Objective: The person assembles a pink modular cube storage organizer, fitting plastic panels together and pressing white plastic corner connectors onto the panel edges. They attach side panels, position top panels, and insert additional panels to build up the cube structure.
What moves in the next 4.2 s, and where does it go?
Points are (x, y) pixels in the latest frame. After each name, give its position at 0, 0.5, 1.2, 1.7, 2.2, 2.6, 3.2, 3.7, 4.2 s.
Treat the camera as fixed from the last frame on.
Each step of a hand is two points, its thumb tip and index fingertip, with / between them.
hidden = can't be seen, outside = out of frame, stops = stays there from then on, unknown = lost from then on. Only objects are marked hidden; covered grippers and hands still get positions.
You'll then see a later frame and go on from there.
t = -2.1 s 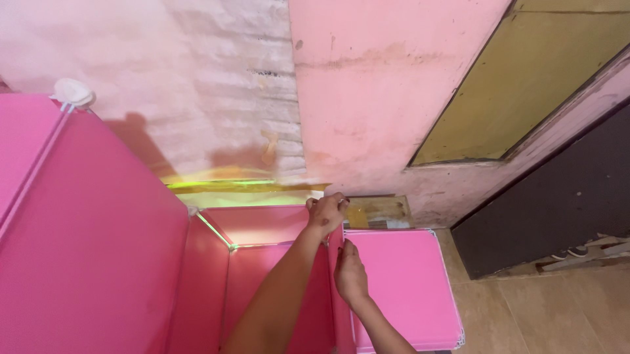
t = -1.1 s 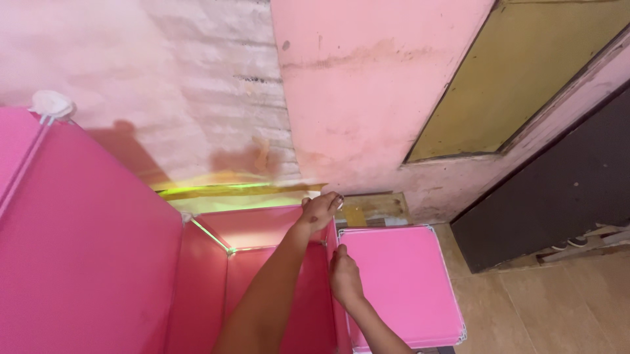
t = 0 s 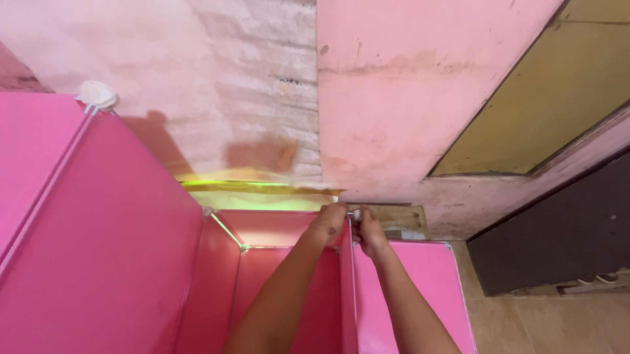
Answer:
pink plastic side panel: (348, 293) (349, 304) (348, 306) (348, 309) (349, 306) (351, 312) (352, 316) (346, 307) (346, 309)
left hand: (342, 213)/(348, 211) (334, 226)/(348, 208) (329, 243)/(345, 206) (331, 241)/(344, 207) (330, 239)/(344, 211) (332, 242)/(345, 213) (327, 246)/(348, 213) (319, 308)/(330, 303) outside
right hand: (363, 205)/(354, 213) (354, 267)/(361, 273) (354, 279)/(358, 280) (355, 281)/(359, 281) (355, 272)/(358, 275) (357, 277)/(360, 280) (358, 293)/(366, 302) (354, 351)/(363, 341) (351, 349)/(360, 349)

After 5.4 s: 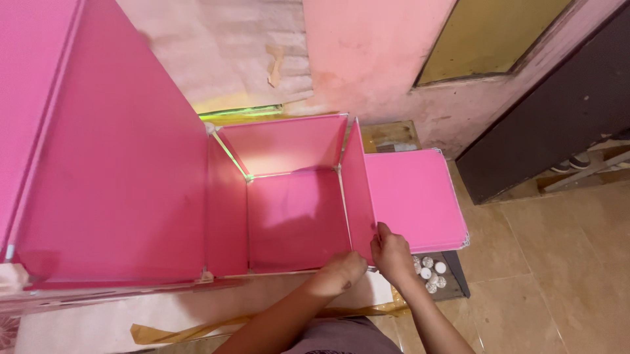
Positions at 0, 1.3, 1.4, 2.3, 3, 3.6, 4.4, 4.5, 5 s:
pink plastic side panel: (358, 195) (353, 195) (355, 191) (353, 187) (341, 196) (341, 196) (363, 187) stops
left hand: (352, 270)/(351, 272) (360, 281)/(354, 278) (359, 278)/(353, 275) (362, 227)/(353, 230) (370, 231)/(365, 232) (369, 237)/(362, 238) (376, 235)/(371, 237) (373, 234)/(369, 235) (371, 229)/(365, 229)
right hand: (375, 236)/(376, 232) (375, 233)/(376, 227) (376, 231)/(377, 222) (370, 265)/(368, 263) (357, 287)/(349, 264) (358, 293)/(351, 277) (353, 286)/(354, 270) (354, 292)/(354, 272) (352, 278)/(353, 272)

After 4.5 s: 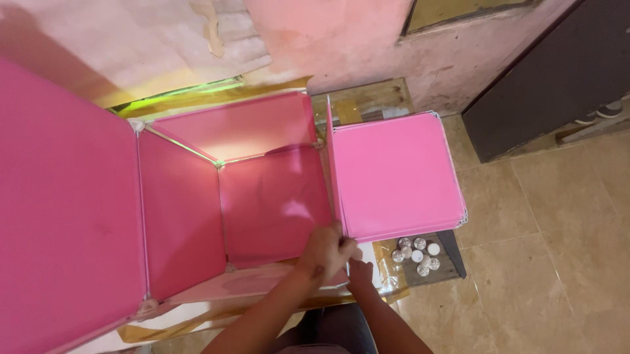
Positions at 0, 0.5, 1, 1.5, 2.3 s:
pink plastic side panel: (336, 182) (333, 182) (327, 180) stops
left hand: (350, 240)/(347, 239) (347, 234)/(340, 233) (346, 238)/(342, 239) (340, 236)/(330, 239) (337, 236)/(331, 237)
right hand: (348, 280)/(347, 259) (345, 266)/(346, 258) (342, 246)/(340, 240) stops

